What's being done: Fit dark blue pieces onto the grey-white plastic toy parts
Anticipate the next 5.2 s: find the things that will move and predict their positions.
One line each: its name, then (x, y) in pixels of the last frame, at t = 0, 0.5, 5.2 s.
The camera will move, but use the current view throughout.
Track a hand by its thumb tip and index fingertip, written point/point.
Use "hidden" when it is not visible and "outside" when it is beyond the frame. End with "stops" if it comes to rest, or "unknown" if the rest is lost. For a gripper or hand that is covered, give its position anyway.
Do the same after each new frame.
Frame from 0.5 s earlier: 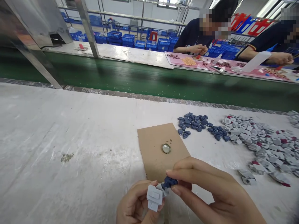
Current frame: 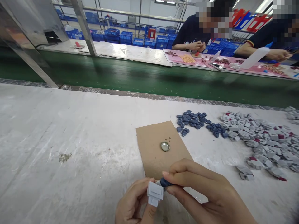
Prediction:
grey-white plastic toy part: hidden (151, 180) outside
dark blue plastic piece: (165, 182) (163, 180) outside
right hand: (172, 186)/(160, 181) (168, 179)/(159, 180) outside

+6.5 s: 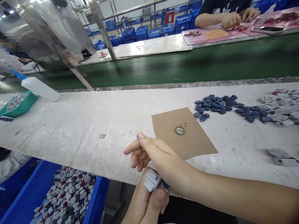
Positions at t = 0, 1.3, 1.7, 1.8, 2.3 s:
grey-white plastic toy part: (152, 180) hidden (159, 175) (156, 170) (148, 164)
dark blue plastic piece: (165, 185) hidden (171, 178) (167, 171) (153, 156)
right hand: (138, 128)/(125, 153) (140, 138)/(140, 174) (154, 132)/(142, 158) (156, 128)/(143, 150) (158, 147)/(154, 153)

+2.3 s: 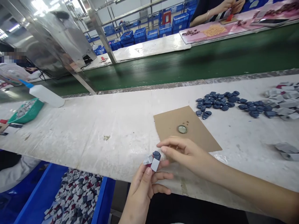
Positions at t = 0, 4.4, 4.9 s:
grey-white plastic toy part: (287, 151) hidden (157, 151)
dark blue plastic piece: hidden (230, 135) (203, 138)
right hand: (161, 145)/(158, 152) (230, 137)/(226, 136) (199, 135)/(197, 139)

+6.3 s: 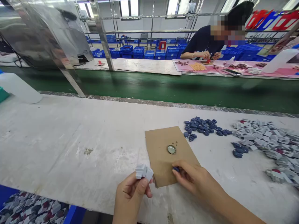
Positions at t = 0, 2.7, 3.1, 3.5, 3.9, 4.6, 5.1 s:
grey-white plastic toy part: (144, 173) hidden (164, 189) (163, 187) (153, 182) (157, 182) (156, 176)
dark blue plastic piece: (176, 169) (167, 181) (176, 189) (175, 193) (164, 187) (167, 180) (165, 174)
right hand: (175, 170)/(171, 169) (173, 185)/(167, 190) (167, 142)/(156, 153) (154, 146)/(144, 171) (159, 179)/(165, 181) (167, 179)/(165, 180) (162, 170)/(162, 175)

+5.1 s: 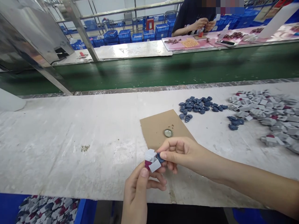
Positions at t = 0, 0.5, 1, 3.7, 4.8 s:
grey-white plastic toy part: (152, 161) (150, 168) (147, 174) hidden hidden
dark blue plastic piece: (160, 157) (160, 164) (158, 171) hidden hidden
left hand: (147, 163)/(161, 161) (157, 169)/(163, 171) (155, 177)/(156, 170) unknown
right hand: (156, 154)/(158, 159) (159, 164)/(155, 164) (157, 174)/(158, 181) (206, 132)/(198, 118) (194, 122)/(192, 121)

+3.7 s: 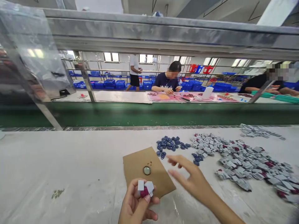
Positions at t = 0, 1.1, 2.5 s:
grey-white plastic toy part: hidden (128, 195) (114, 192)
dark blue plastic piece: hidden (166, 158) (147, 166)
right hand: (170, 168)/(165, 156) (165, 159)/(164, 159) (148, 167)/(144, 166)

